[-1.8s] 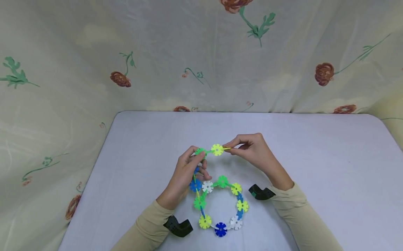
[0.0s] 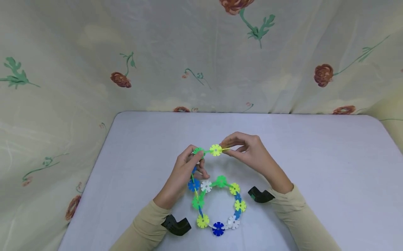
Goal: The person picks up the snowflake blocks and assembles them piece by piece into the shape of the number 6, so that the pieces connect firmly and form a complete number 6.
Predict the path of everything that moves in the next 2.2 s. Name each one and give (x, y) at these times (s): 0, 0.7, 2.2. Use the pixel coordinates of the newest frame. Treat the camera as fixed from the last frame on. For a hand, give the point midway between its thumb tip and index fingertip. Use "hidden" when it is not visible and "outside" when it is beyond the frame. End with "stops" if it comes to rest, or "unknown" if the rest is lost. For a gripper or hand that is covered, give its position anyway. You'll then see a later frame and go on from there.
multicolored snowflake block assembly shaped like a 6: (207, 186) (208, 186) (212, 173)
left hand: (207, 153) (206, 154) (211, 142)
right hand: (225, 147) (229, 179) (234, 173)

